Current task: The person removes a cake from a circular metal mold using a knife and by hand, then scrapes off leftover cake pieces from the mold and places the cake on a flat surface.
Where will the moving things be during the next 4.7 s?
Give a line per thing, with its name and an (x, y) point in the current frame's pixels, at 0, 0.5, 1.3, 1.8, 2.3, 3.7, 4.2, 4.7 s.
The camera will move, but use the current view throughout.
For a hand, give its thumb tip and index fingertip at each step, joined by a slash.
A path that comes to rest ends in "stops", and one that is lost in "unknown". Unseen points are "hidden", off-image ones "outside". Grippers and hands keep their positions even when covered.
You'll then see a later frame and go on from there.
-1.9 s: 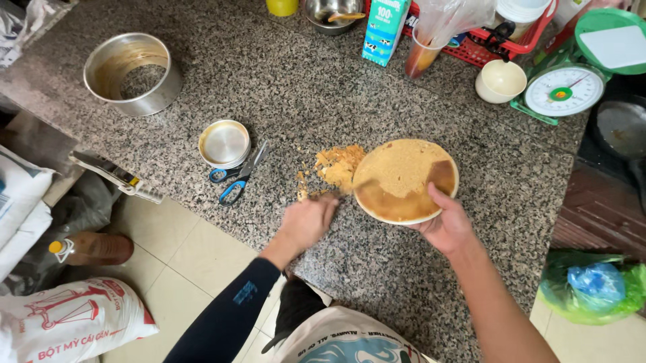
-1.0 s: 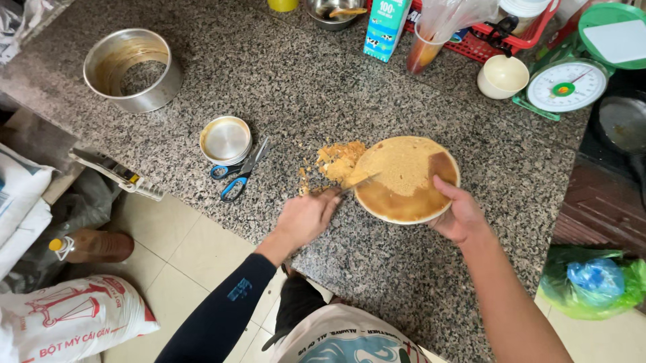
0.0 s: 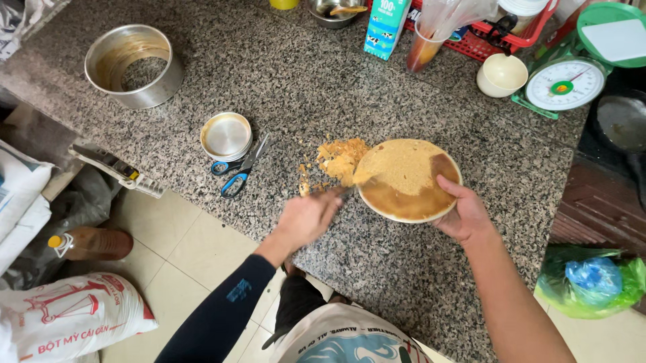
round cake mold base: (409, 180) (403, 179) (397, 174) (397, 178) (394, 192) (404, 184) (395, 189) (412, 163)
wooden-handled knife: (341, 191) (340, 190) (336, 198) (363, 216) (331, 192) (340, 199) (336, 185) (367, 193)
left hand: (340, 204)/(344, 192) (339, 203)/(341, 196) (335, 202)/(330, 209) (357, 217)/(348, 226) (331, 190)/(322, 202) (336, 199)/(330, 211) (341, 188)/(342, 206) (370, 198)/(366, 211)
right hand: (442, 179)/(425, 177) (432, 179)/(422, 180) (423, 174)/(401, 171) (416, 184)/(399, 180) (419, 190)/(403, 186) (438, 178)/(416, 179) (438, 169)/(412, 168) (421, 174)/(407, 166)

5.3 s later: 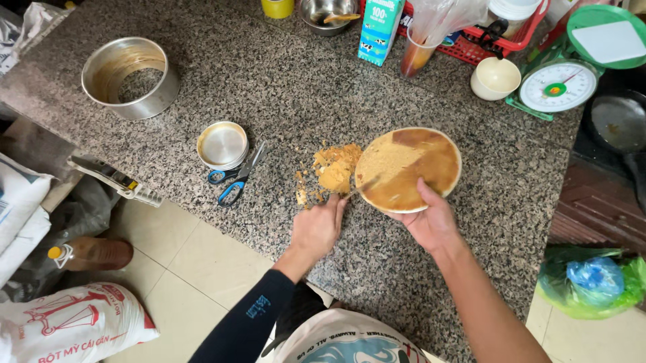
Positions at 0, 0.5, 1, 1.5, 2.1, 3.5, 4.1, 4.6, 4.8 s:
round cake mold base: (408, 169) (406, 173) (414, 174) (420, 162) (422, 162) (417, 165) (403, 176) (417, 166) (413, 168)
wooden-handled knife: (349, 196) (361, 212) (343, 197) (353, 201) (364, 205) (347, 189) (343, 188) (372, 205) (351, 198)
left hand: (346, 211)/(340, 211) (347, 210)/(341, 213) (343, 205)/(334, 210) (354, 210)/(348, 213) (359, 210)/(353, 210) (349, 201)/(343, 204) (351, 186)/(354, 196) (359, 211)/(359, 207) (352, 210)/(349, 207)
right hand: (421, 180)/(410, 173) (421, 181)/(408, 173) (436, 179)/(419, 172) (432, 174)/(418, 166) (429, 173)/(412, 160) (431, 177)/(417, 166) (431, 178)/(413, 170) (427, 178)/(413, 168) (424, 180)/(414, 170)

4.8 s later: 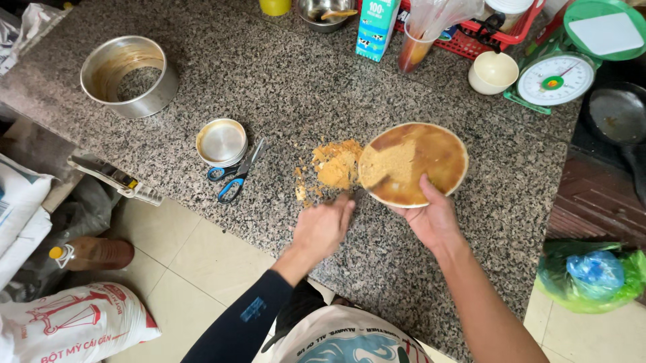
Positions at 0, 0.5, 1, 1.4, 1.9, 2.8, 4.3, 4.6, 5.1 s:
round cake mold base: (413, 164) (407, 172) (406, 174) (405, 175) (406, 181) (408, 185) (414, 183) stops
wooden-handled knife: (351, 195) (348, 194) (348, 203) (341, 193) (344, 204) (340, 194) (359, 213) (360, 210) (363, 204)
left hand: (352, 206)/(349, 204) (344, 208)/(343, 206) (345, 208)/(344, 207) (342, 206)/(340, 205) (339, 210)/(334, 215) (340, 204)/(335, 208) (347, 210)/(348, 208) (345, 208)/(346, 206) (349, 204)/(354, 197)
right hand: (424, 176)/(414, 166) (421, 180)/(409, 171) (423, 180)/(408, 172) (424, 183)/(411, 178) (428, 187)/(410, 184) (434, 187)/(416, 181) (443, 185)/(428, 177) (446, 187)/(432, 178) (450, 188)/(431, 177)

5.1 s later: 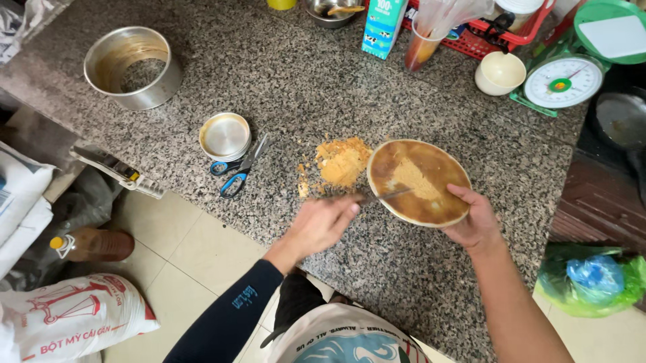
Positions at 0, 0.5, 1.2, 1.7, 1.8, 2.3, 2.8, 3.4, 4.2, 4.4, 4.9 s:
round cake mold base: (419, 183) (415, 176) (397, 177) (397, 182) (397, 182) (400, 184) (396, 187) (397, 188) (397, 196) (394, 197) (412, 168)
wooden-handled knife: (365, 201) (347, 188) (357, 207) (370, 212) (357, 202) (362, 212) (355, 214) (359, 194) (342, 193) (331, 185) (372, 208)
left hand: (351, 200)/(356, 194) (343, 195)/(343, 177) (351, 219)/(365, 199) (353, 222)/(367, 206) (348, 214)/(363, 197) (353, 224)/(369, 204) (351, 227)/(363, 210) (348, 206)/(363, 191) (337, 202)/(346, 191) (329, 185)/(331, 179) (375, 206)/(370, 221)
right hand: (452, 187)/(433, 175) (446, 174)/(422, 171) (423, 180)/(401, 175) (426, 181)/(403, 178) (425, 181)/(403, 177) (428, 184)/(406, 181) (423, 184)/(398, 183) (434, 183)/(403, 179) (432, 189)/(406, 187) (432, 187)/(409, 184) (409, 181)/(399, 173)

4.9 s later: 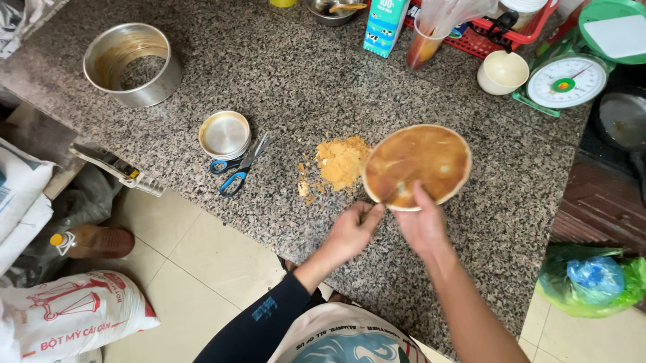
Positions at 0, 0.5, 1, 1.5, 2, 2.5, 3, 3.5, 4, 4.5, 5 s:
round cake mold base: (417, 167) (408, 179) (401, 184) (398, 183) (404, 184) (399, 179) (338, 140) (256, 99) (119, 58) (148, 71) (125, 44)
wooden-handled knife: (376, 208) (368, 212) (360, 204) (337, 192) (336, 202) (312, 197) (181, 153) (176, 145) (172, 139) stops
left hand: (379, 205)/(374, 221) (354, 209)/(347, 215) (353, 204)/(349, 208) (339, 201)/(337, 206) (332, 200)/(324, 210) (313, 198)/(309, 208) (186, 159)/(179, 159) (168, 130)/(159, 119) (69, 70)/(53, 45) (144, 83)/(148, 75) (128, 39)/(123, 29)
right hand: (414, 181)/(403, 172) (427, 185)/(411, 177) (418, 188)/(401, 180) (419, 189)/(403, 180) (428, 188)/(412, 178) (417, 183)/(406, 173) (374, 126)/(367, 135) (287, 90)/(285, 94) (203, 76)/(205, 77) (212, 74)/(215, 74) (266, 82)/(265, 82)

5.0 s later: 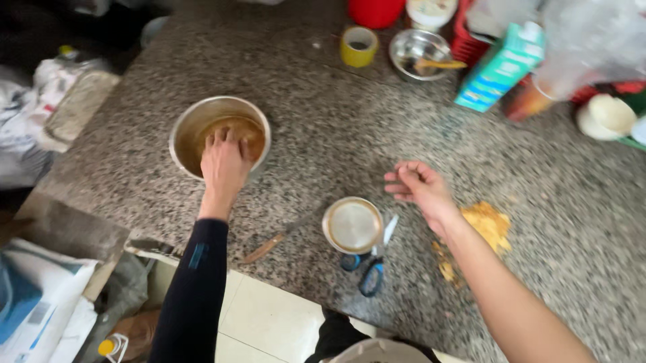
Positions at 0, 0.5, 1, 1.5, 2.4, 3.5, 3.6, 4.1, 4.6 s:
round cake mold base: (230, 141) (245, 163) (245, 163) (245, 163) hidden hidden hidden hidden hidden
white tray with stacked colanders: hidden hidden hidden hidden (493, 310) (467, 299) (465, 298) (467, 302) (476, 341)
left hand: (244, 139)/(236, 128) (366, 261)/(346, 238) outside outside (452, 312)/(453, 304) (436, 293)/(438, 284) (431, 302)/(433, 297) (429, 309)/(438, 299) (452, 348)/(453, 346)
right hand: (404, 171)/(397, 169) (510, 241)/(494, 250) outside outside (467, 353)/(485, 343) (459, 349)/(476, 339) (458, 349)/(474, 338) (457, 347)/(473, 336) (459, 354)/(471, 343)

